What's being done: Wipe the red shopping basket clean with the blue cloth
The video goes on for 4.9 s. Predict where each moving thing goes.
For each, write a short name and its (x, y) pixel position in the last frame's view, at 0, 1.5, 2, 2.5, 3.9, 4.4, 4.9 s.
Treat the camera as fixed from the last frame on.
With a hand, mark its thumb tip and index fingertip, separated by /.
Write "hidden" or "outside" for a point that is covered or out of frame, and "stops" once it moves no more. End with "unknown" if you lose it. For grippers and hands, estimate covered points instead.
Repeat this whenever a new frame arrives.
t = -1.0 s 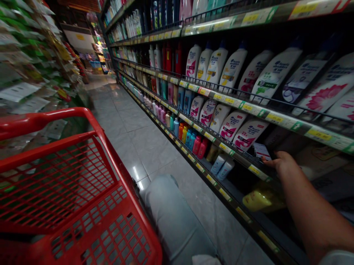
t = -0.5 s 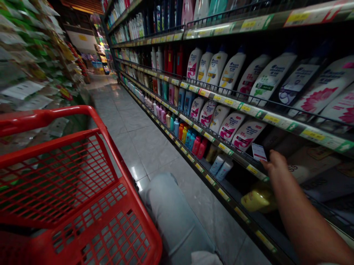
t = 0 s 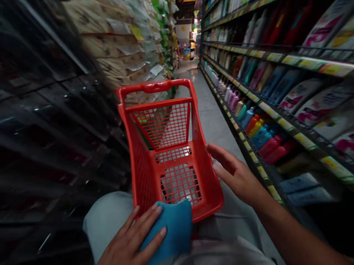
red shopping basket cart: (169, 155) (169, 155) (169, 155) (169, 155) (169, 155) (172, 162) (169, 157)
blue cloth: (170, 230) (193, 230) (190, 213) (178, 209) (225, 237) (221, 191) (201, 170)
left hand: (142, 243)/(166, 235) (178, 216)/(178, 192) (177, 194)/(173, 192) (163, 187)/(160, 179) (196, 223)/(207, 193) (214, 219)/(213, 214) (190, 216)/(184, 219)
right hand: (211, 165)/(207, 145) (196, 213)/(183, 198) (189, 200)/(177, 184) (198, 216)/(183, 188) (213, 230)/(202, 208) (230, 194)/(208, 183) (209, 181)/(193, 168)

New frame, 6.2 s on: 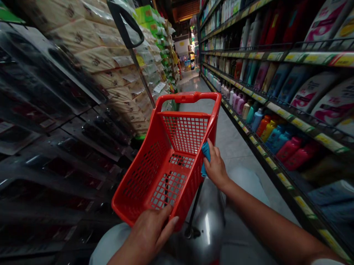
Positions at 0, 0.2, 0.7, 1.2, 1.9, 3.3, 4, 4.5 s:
blue cloth: (205, 156) (204, 152) (187, 203) (184, 210) (185, 217) (200, 176) (199, 170) hidden
left hand: (173, 219)/(174, 213) (170, 218)/(173, 204) (176, 209)/(173, 211) (174, 207)/(170, 213) (170, 206)/(165, 215) (171, 220)/(171, 212) unknown
right hand: (207, 155)/(209, 137) (206, 153)/(207, 135) (191, 210)/(189, 184) (184, 213)/(184, 194) (187, 211)/(192, 195) (201, 167)/(204, 161) (199, 162)/(202, 156) unknown

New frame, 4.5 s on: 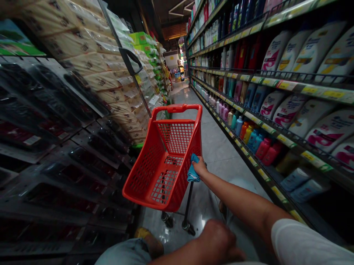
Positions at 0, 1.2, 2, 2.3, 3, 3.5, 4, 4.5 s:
blue cloth: hidden (188, 157) (193, 169) (201, 139) (202, 149) (201, 156) (207, 160) (203, 162)
left hand: (236, 235)/(228, 231) (184, 156)/(182, 159) (179, 157)/(177, 161) (178, 160)/(176, 162) (179, 161)/(177, 165) (204, 163)/(198, 153) (204, 155)/(206, 157) (195, 139)/(192, 142)

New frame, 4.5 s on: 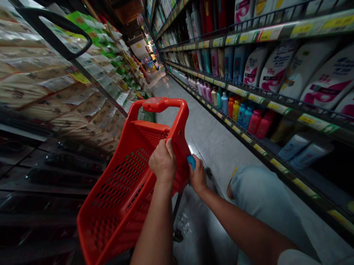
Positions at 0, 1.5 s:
red shopping basket cart: (136, 177) (134, 170)
blue cloth: (191, 162) (184, 148)
left hand: (169, 141)/(168, 145) (138, 198)/(144, 186)
right hand: (190, 163)/(192, 154) (180, 150)/(170, 135)

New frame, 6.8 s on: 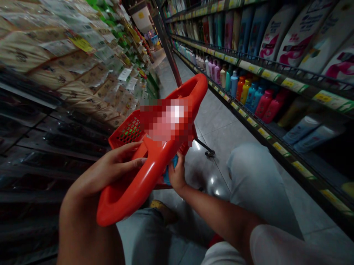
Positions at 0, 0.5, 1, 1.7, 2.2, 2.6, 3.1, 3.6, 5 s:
red shopping basket cart: hidden hidden (125, 160) (123, 173) (103, 184) (99, 180) (121, 168) (131, 158) (141, 145)
blue cloth: (170, 169) (183, 152) (218, 109) (201, 118) (200, 170) (185, 186) (174, 170) (167, 158) (162, 175)

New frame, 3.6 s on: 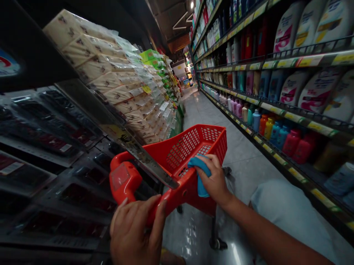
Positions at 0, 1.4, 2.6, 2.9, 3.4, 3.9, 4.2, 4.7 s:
red shopping basket cart: (180, 166) (179, 160) (180, 161) (181, 160) (179, 160) (175, 161) (175, 157) (176, 155)
blue cloth: (200, 173) (187, 192) (202, 184) (205, 194) (208, 175) (217, 160) (210, 157) (217, 156)
left hand: (162, 207)/(160, 200) (183, 166)/(179, 168) (181, 164)/(177, 167) (182, 164)/(176, 167) (181, 165)/(173, 170) (201, 150)/(194, 154) stops
right hand: (196, 168)/(194, 158) (194, 194)/(187, 181) (202, 178)/(205, 171) (206, 184)/(207, 178) (211, 167)/(213, 161) (218, 157)/(222, 152) (212, 155)/(213, 146) (218, 152)/(221, 146)

